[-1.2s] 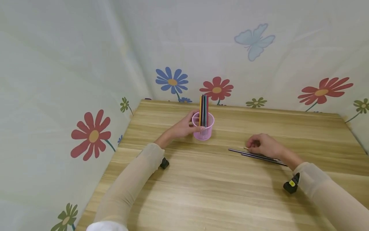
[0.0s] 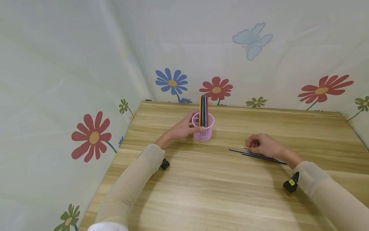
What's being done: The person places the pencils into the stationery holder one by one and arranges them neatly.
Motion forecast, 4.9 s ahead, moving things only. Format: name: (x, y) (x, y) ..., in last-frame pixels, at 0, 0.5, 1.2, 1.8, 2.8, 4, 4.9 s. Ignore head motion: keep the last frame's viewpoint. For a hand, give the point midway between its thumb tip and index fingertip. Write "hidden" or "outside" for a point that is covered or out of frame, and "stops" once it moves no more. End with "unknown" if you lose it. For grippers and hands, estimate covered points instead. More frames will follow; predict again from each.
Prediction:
yellow pencil: (266, 153) (267, 153) (268, 154) (263, 139) (219, 106) (207, 109) (206, 114)

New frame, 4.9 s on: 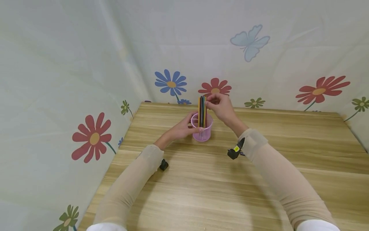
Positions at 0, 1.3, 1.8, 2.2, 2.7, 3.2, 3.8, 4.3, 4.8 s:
black pencil: (252, 154) (252, 154) (252, 154) (252, 154) (251, 155) (251, 155) (251, 156) (251, 156) (250, 141)
right hand: (202, 102) (222, 126) (226, 145) (227, 148) (227, 148) (227, 149) (227, 149) (226, 148) (227, 133)

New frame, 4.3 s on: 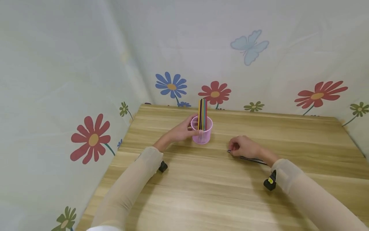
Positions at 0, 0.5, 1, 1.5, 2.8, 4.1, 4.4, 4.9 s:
black pencil: (250, 158) (250, 143) (236, 121) (221, 107) (208, 109) (206, 114) stops
right hand: (226, 151) (227, 136) (222, 109) (217, 91) (205, 96) (203, 102) (203, 106) (207, 114)

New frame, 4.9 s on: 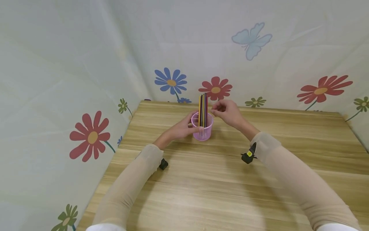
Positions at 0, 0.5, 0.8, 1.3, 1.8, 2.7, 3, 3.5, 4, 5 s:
dark blue pencil: (260, 162) (260, 162) (260, 162) (260, 162) (263, 163) (265, 162) (262, 155) (246, 139) (223, 117) (204, 107)
right hand: (208, 111) (221, 124) (231, 135) (244, 149) (246, 156) (246, 155) (243, 146) (232, 130) (215, 108) (202, 98)

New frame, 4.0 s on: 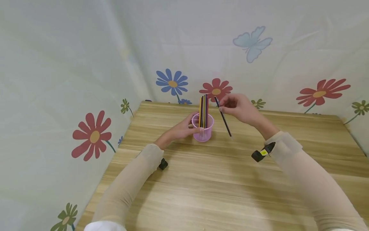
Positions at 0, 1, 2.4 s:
dark blue pencil: (223, 117) (204, 108) (197, 114)
right hand: (215, 108) (203, 99) (200, 111)

